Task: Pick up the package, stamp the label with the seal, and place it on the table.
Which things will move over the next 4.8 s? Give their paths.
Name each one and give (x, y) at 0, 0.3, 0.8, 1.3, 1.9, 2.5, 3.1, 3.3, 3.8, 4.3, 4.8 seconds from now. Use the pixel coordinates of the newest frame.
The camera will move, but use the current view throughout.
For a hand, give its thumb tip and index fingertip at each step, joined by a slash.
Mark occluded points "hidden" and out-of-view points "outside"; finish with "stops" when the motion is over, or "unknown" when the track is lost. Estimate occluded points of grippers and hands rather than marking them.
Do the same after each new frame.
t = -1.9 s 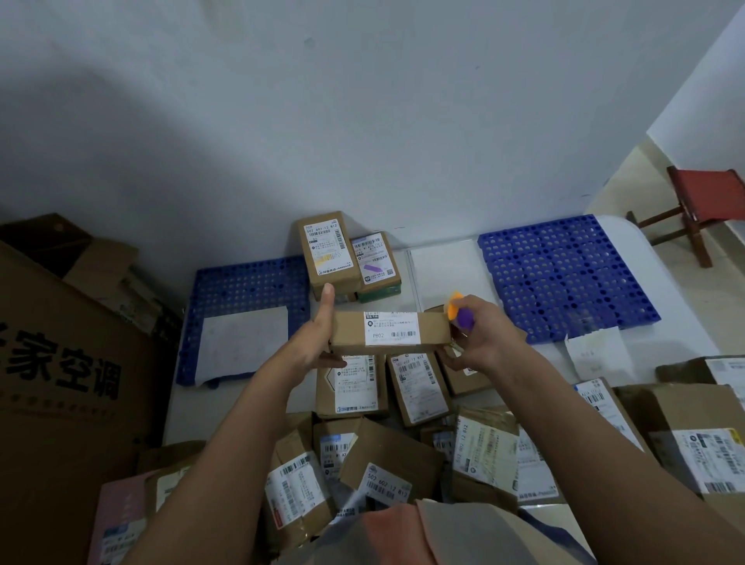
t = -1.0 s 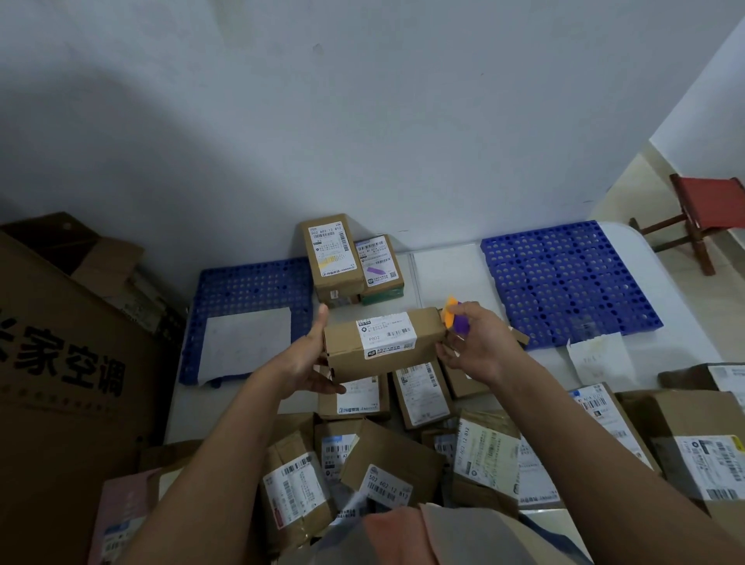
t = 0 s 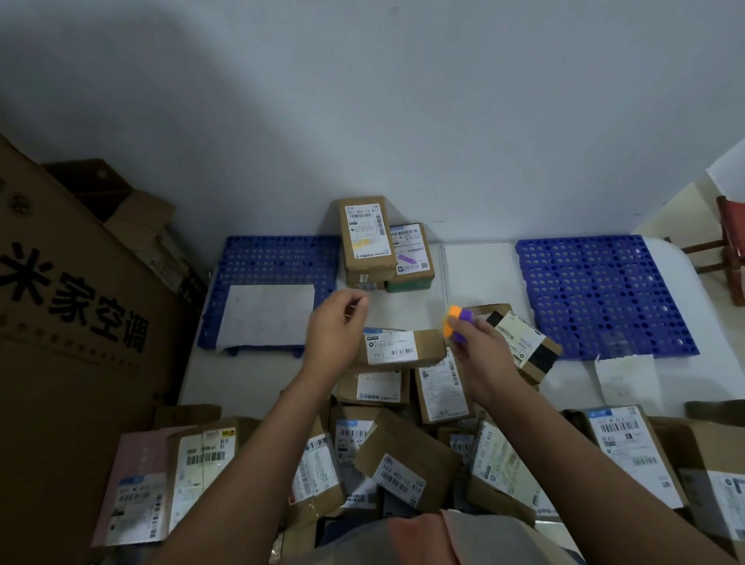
orange and purple sticky tab pad: (459, 318) (449, 323) (445, 322) (439, 337) (406, 347) (400, 352) (490, 304) (482, 306) (476, 327) (413, 360) (452, 355)
long brown box with wraparound label: (393, 348) (393, 348) (393, 348) (393, 348) (393, 348) (385, 346) (380, 280) (363, 237) (373, 229) stops
square brown box with diamond mark: (374, 387) (374, 387) (374, 387) (374, 387) (374, 387) (374, 387) (374, 387) (374, 387) (374, 387) (380, 355) (403, 331)
left hand: (365, 300)/(369, 301) (431, 323)/(428, 325) (427, 327)/(430, 333) (371, 353)/(370, 358) (372, 351)/(365, 351) (367, 348)/(348, 346) (354, 305)/(347, 304) (355, 267)/(356, 268) (350, 274)/(349, 281) (370, 356)/(358, 345) (386, 352)/(373, 308)
right hand: (448, 322)/(449, 317) (439, 324)/(437, 321) (435, 323)/(429, 322) (433, 336)/(426, 334) (398, 347)/(396, 340) (392, 352)/(391, 343) (484, 298)/(473, 297) (475, 299)/(464, 299) (468, 325)/(457, 325) (412, 359)/(403, 358) (446, 353)/(439, 348)

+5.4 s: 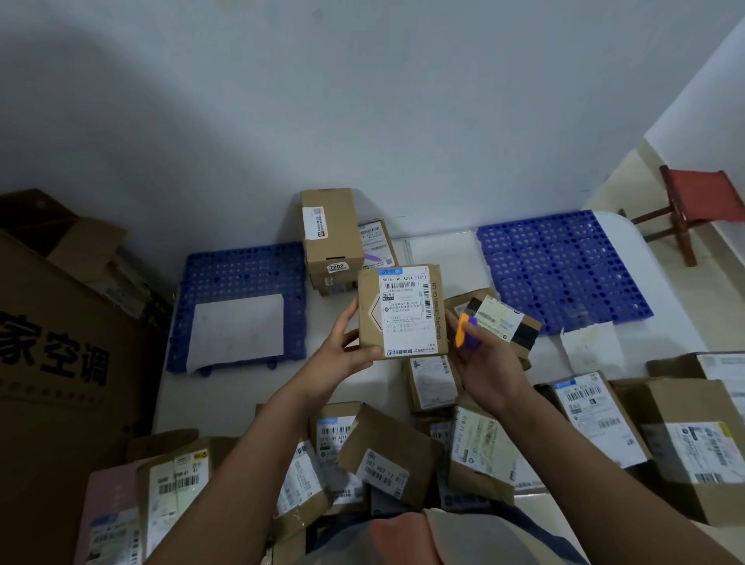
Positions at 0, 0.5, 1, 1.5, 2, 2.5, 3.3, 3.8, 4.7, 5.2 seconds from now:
orange and purple sticky tab pad: (466, 330) (482, 349) (471, 333) (433, 339) (428, 330) (429, 325) (429, 320) (422, 317) (423, 312) (429, 311)
square brown box with diamond mark: (402, 311) (430, 345) stops
left hand: (389, 352)/(361, 298) (413, 372)/(392, 328) (411, 327)/(416, 324) (421, 330)/(427, 333) (436, 334)/(436, 325) (438, 329)/(433, 320) (441, 329)/(439, 321) (433, 327)/(435, 320) (431, 322)/(439, 314) (439, 315)/(443, 309)
right hand: (461, 328)/(445, 321) (477, 344)/(479, 335) (468, 333)/(460, 330) (447, 340)/(444, 345) (447, 334)/(441, 339) (448, 329)/(442, 337) (451, 325)/(445, 334) (456, 322)/(446, 328) (449, 313)/(443, 333) (450, 310)/(441, 326)

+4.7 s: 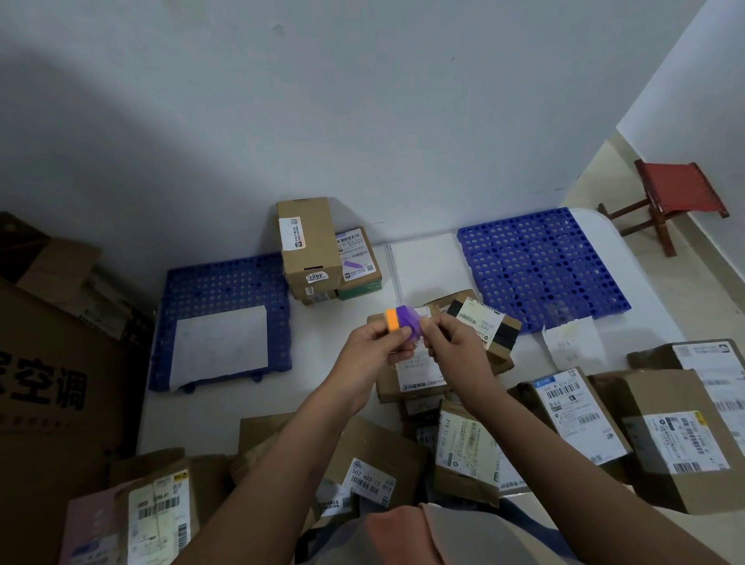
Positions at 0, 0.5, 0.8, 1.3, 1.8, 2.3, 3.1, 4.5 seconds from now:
orange and purple sticky tab pad: (399, 319) (405, 318) (398, 318) (364, 337) (370, 346) (360, 340) (385, 248) (395, 312)
square brown box with diamond mark: (411, 355) (411, 355) (411, 355) (411, 355) (411, 355) (400, 338) (422, 244) (407, 241)
purple sticky tab: (413, 325) (419, 327) (414, 324) (415, 355) (415, 352) (405, 342) (430, 253) (412, 236)
left hand: (407, 329)/(415, 320) (414, 322)/(418, 315) (405, 319)/(409, 316) (371, 335)/(369, 332) (377, 345)/(375, 343) (369, 342)/(365, 339) (395, 249)/(391, 248) (405, 307)/(394, 312)
right hand: (425, 319)/(420, 339) (425, 316)/(418, 332) (424, 317)/(420, 334) (415, 351)/(421, 371) (412, 346)/(432, 364) (432, 340)/(436, 330) (445, 247)/(446, 243) (473, 352)/(492, 300)

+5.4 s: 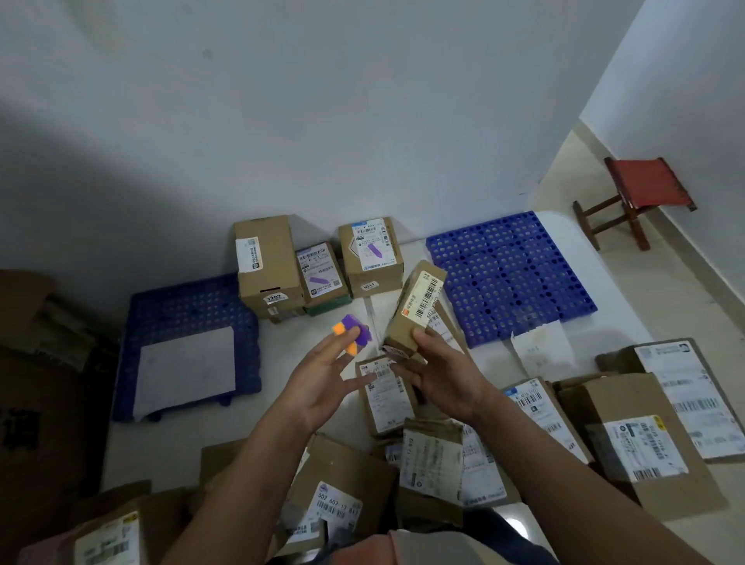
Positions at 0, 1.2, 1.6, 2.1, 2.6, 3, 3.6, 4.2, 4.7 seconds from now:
orange and purple sticky tab pad: (350, 333) (312, 325) (322, 332) (295, 356) (327, 367) (357, 353) (382, 348) (379, 340) (362, 348)
small box with black tape: (416, 306) (379, 340) (387, 339) (390, 372) (415, 355) (418, 345) stops
purple sticky tab: hidden hidden hidden hidden hidden hidden hidden (395, 339) (428, 353)
left hand: (361, 333)/(367, 328) (327, 325)/(338, 325) (333, 333)/(339, 327) (304, 353)/(305, 356) (333, 367)/(333, 368) (364, 354)/(370, 351) (390, 353)/(394, 346) (391, 348)/(391, 340) (373, 354)/(374, 350)
right hand: (409, 338)/(399, 327) (416, 319)/(403, 323) (428, 327)/(415, 330) (422, 352)/(418, 368) (445, 337)/(458, 340) (373, 358)/(375, 359) (399, 355)/(396, 361) (406, 347)/(397, 356) (430, 352)/(440, 364)

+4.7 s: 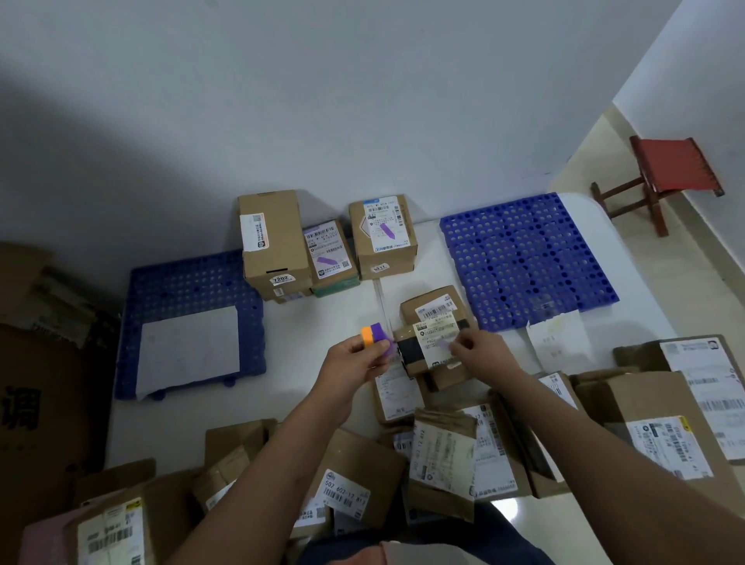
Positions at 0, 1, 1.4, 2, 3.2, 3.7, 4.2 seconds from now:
orange and purple sticky tab pad: (375, 337) (401, 339) (341, 306) (323, 314) (349, 345) (324, 306) (340, 323)
small box with black tape: (433, 341) (436, 331) (419, 265) (390, 213) stops
flat brown box with large white label: (398, 394) (398, 394) (398, 394) (398, 394) (376, 358) (388, 328) (430, 340)
purple sticky tab: (443, 343) (439, 340) (428, 268) (395, 215) stops
left hand: (386, 343)/(387, 339) (414, 346)/(411, 341) (353, 310)/(351, 307) (334, 317)/(333, 314) (362, 350)/(358, 349) (337, 308)/(337, 306) (353, 324)/(349, 322)
right hand: (444, 341)/(454, 354) (460, 334)/(467, 326) (447, 273)/(449, 278) (439, 250)/(445, 245) (385, 329)/(401, 321) (402, 307)/(396, 313) (445, 313)/(433, 321)

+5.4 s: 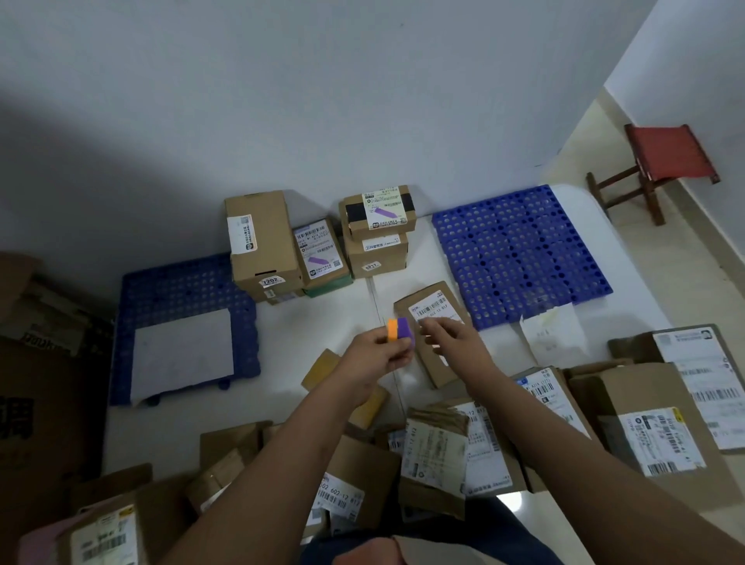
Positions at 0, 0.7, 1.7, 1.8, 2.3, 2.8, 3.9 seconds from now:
orange and purple sticky tab pad: (398, 328) (368, 372) (462, 341) (475, 338) (495, 321) (486, 317) (469, 320)
flat brown box with large white label: (343, 388) (340, 397) (414, 347) (429, 340) (443, 333) stops
left hand: (409, 342)/(409, 336) (322, 370)/(319, 372) (393, 330)/(386, 315) (403, 325)/(393, 310) (406, 312)/(386, 302) (406, 305)/(400, 299) (439, 318)/(446, 321)
right hand: (426, 322)/(419, 323) (363, 368)/(370, 368) (451, 341)/(450, 343) (465, 336)/(464, 340) (494, 319)/(498, 320) (490, 312)/(489, 321) (466, 316)/(463, 322)

